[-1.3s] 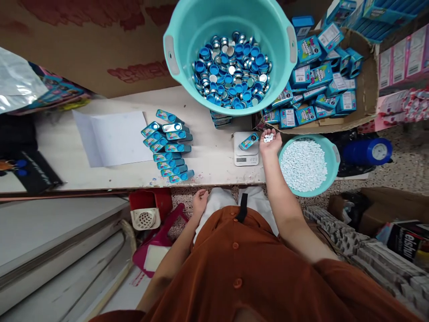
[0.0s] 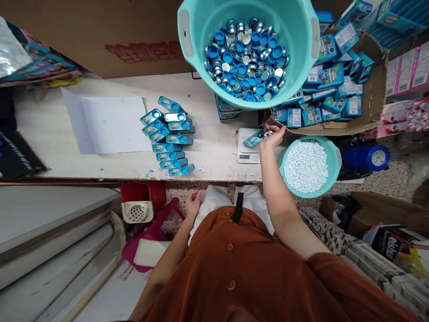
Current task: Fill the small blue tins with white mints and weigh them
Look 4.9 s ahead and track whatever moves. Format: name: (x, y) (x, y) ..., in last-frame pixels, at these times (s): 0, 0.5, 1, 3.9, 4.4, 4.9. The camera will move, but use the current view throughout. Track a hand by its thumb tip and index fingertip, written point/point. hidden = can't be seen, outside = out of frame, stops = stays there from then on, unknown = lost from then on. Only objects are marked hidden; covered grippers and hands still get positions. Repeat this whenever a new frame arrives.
handful of white mints: hidden hidden hidden hidden (308, 158) (281, 143)
right hand: (285, 128)/(273, 128) (286, 127)/(273, 128) (317, 158)/(303, 158) unknown

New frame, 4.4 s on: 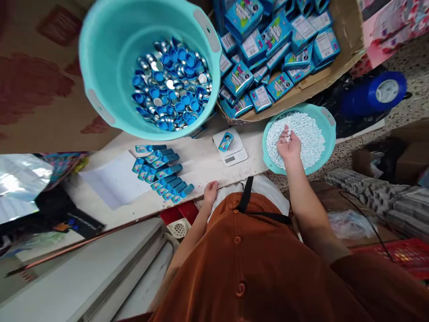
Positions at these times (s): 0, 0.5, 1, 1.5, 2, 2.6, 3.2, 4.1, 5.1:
handful of white mints: (287, 138) (249, 137) (240, 134) (235, 136) (233, 134) (234, 136) (237, 135) (230, 134) (230, 135)
left hand: (217, 182)/(217, 183) (215, 181)/(215, 182) (210, 184)/(210, 185) stops
right hand: (289, 132)/(288, 129) (253, 127)/(248, 129) (248, 123)/(242, 127) (244, 122)/(239, 131) (243, 119)/(238, 129) (246, 119)/(239, 129) (249, 121)/(242, 130) (240, 118)/(234, 128) (240, 119)/(234, 130)

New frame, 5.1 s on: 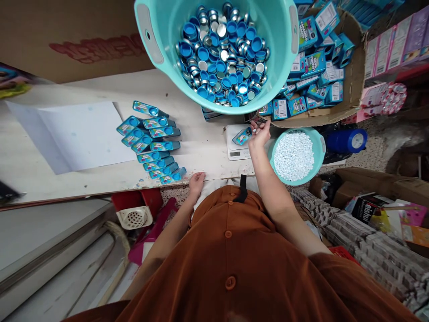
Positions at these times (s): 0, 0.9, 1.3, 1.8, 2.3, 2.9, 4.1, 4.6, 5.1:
left hand: (204, 173)/(203, 174) (204, 175)/(204, 175) (205, 175)/(205, 176) (207, 175)/(206, 176) (207, 175)/(206, 177) (208, 176)/(208, 177) (215, 138)/(216, 136) (251, 137)/(250, 134) (236, 162)/(234, 157)
right hand: (270, 120)/(262, 127) (269, 122)/(259, 128) (274, 127)/(267, 131) (271, 123)/(261, 123) (273, 123)/(257, 123) (281, 130)/(267, 130) (280, 163)/(280, 159) (277, 164)/(278, 159) (276, 164)/(277, 159)

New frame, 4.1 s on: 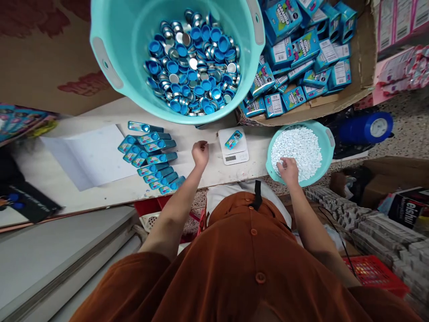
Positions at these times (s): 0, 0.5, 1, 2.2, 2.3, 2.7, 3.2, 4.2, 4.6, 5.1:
left hand: (206, 144)/(208, 143) (238, 141)/(237, 138) (225, 168)/(223, 163) (200, 205)/(201, 201) (201, 203)/(202, 199) (212, 190)/(212, 187) (212, 192)/(212, 190) (209, 193)/(209, 190) (208, 192)/(208, 190) (219, 177)/(216, 173)
right hand: (279, 163)/(280, 160) (275, 165)/(276, 160) (275, 165)/(276, 160) (277, 167)/(277, 166) (277, 167)/(277, 166) (274, 155)/(274, 154) (240, 135)/(238, 134) (239, 137)/(234, 134) (241, 135)/(240, 132) (277, 153)/(275, 152)

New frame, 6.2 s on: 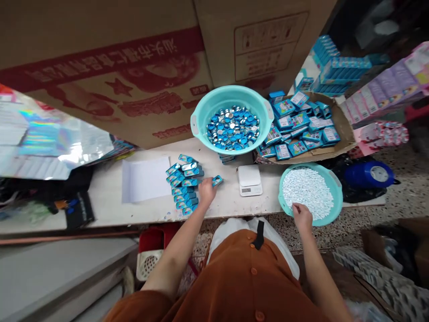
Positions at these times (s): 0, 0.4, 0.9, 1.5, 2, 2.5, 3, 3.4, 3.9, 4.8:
small blue tin: hidden hidden hidden hidden (298, 175) (299, 180) (309, 191) (315, 197) (317, 193) (322, 195)
handful of white mints: hidden hidden hidden hidden hidden hidden (330, 190) (338, 195) (341, 194) (343, 194)
left hand: (216, 184)/(214, 179) (219, 182)/(218, 174) (283, 146)/(282, 134) (277, 146)/(276, 130) (307, 186)/(293, 169) (303, 185)/(293, 178) (306, 196)/(308, 186) (307, 200)/(318, 192) (313, 198)/(321, 190) (315, 198)/(325, 190)
right hand: (294, 206)/(292, 205) (300, 210)/(297, 210) (314, 195)/(310, 194) (315, 177)/(317, 173) (305, 180)/(305, 179) (312, 176)/(308, 179) (336, 184)/(337, 185) (354, 188)/(343, 192) (360, 188)/(346, 191) (363, 189)/(348, 191)

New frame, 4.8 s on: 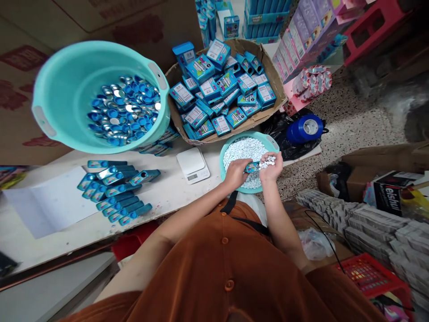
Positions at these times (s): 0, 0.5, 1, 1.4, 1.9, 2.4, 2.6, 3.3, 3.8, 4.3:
small blue tin: (251, 167) (253, 165) (254, 164) (256, 164) (253, 162) (251, 164) (249, 165) (238, 164) (243, 167) (243, 165)
left hand: (246, 172)/(254, 161) (253, 172)/(255, 160) (252, 170)/(256, 160) (253, 169)/(257, 159) (252, 169)/(254, 158) (248, 168)/(250, 158) (244, 168)/(248, 159) (236, 168)/(238, 159) (238, 172)/(242, 162) (240, 171)/(243, 161)
right hand: (282, 152)/(270, 158) (285, 153)/(271, 160) (289, 153)/(273, 152) (289, 154)/(269, 151) (282, 151)/(263, 150) (273, 151)/(257, 150) (274, 152)/(262, 150) (249, 158)/(250, 163) (273, 143)/(264, 150) (268, 146)/(259, 154)

